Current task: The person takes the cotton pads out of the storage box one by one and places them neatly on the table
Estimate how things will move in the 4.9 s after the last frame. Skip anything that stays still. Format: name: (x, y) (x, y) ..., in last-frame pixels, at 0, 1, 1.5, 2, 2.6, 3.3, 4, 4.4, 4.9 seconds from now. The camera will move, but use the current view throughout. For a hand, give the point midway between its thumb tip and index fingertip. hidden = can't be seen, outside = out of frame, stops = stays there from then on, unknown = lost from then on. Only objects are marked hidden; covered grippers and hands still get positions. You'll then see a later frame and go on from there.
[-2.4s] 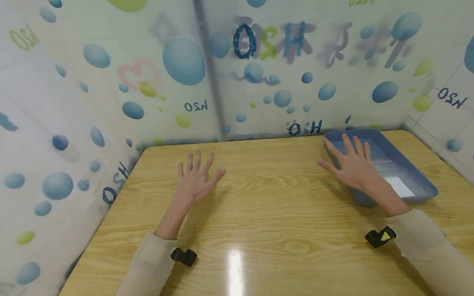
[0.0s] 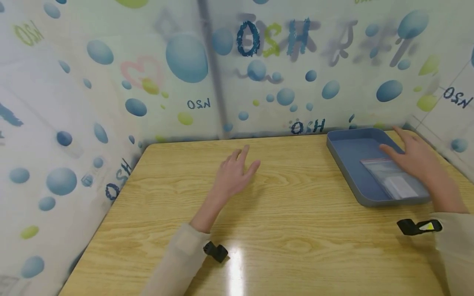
blue plastic storage tray: (378, 166) (378, 166) (379, 166) (381, 166) (371, 164) (357, 164) (350, 162) (348, 162) (346, 162)
left hand: (250, 153) (263, 152) (270, 152) (275, 152) (285, 151) (300, 152) (317, 155) (323, 159) (330, 162)
right hand: (386, 134) (405, 148) unknown

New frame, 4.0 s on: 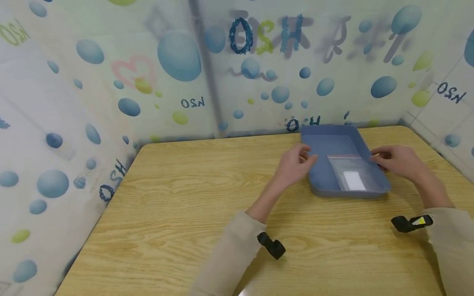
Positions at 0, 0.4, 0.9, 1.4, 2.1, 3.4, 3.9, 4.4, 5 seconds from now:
clear zip bag with white cotton pad: (349, 173) (349, 173) (349, 173) (349, 173) (344, 172) (347, 166) (348, 165) (347, 164) (341, 159)
left hand: (311, 153) (318, 156) (324, 159) (328, 166) (329, 166) (333, 165) (331, 164) (328, 160) (322, 158)

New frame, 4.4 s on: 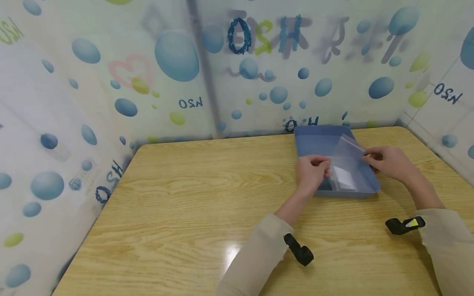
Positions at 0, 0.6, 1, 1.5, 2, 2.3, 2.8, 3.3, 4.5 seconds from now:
clear zip bag with white cotton pad: (346, 164) (340, 160) (332, 155) (317, 153) (299, 151) (292, 150) (285, 149) (278, 150) (275, 158)
left hand: (327, 161) (321, 158) (313, 156) (299, 155) (282, 153) (275, 152) (267, 151) (262, 151) (259, 156)

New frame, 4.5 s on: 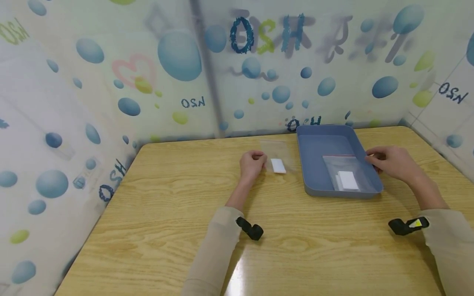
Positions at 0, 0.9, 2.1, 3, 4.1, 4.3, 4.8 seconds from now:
left hand: (262, 155) (259, 152) (282, 147) (304, 153) (320, 159) (322, 159) (324, 161)

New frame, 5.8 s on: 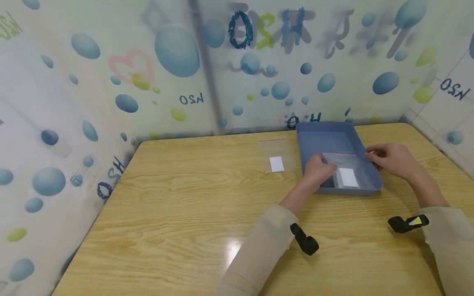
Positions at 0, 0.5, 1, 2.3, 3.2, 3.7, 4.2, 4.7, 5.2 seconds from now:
clear zip bag with white cotton pad: (344, 170) (345, 170) (345, 171) (344, 169) (337, 165) (326, 162) (312, 159) (296, 156) (285, 154)
left hand: (327, 161) (333, 167) (333, 168) (333, 161) (328, 151) (316, 148) (300, 147) (284, 145) (271, 143)

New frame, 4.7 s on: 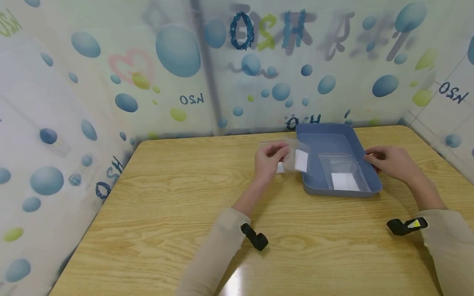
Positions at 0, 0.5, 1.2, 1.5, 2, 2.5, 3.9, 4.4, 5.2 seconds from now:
clear zip bag with white cotton pad: (296, 157) (285, 155) (265, 153) (257, 154) (250, 157) stops
left hand: (284, 146) (271, 144) (252, 142) (246, 143) (237, 148) (229, 153) (228, 160) (229, 160) (226, 154)

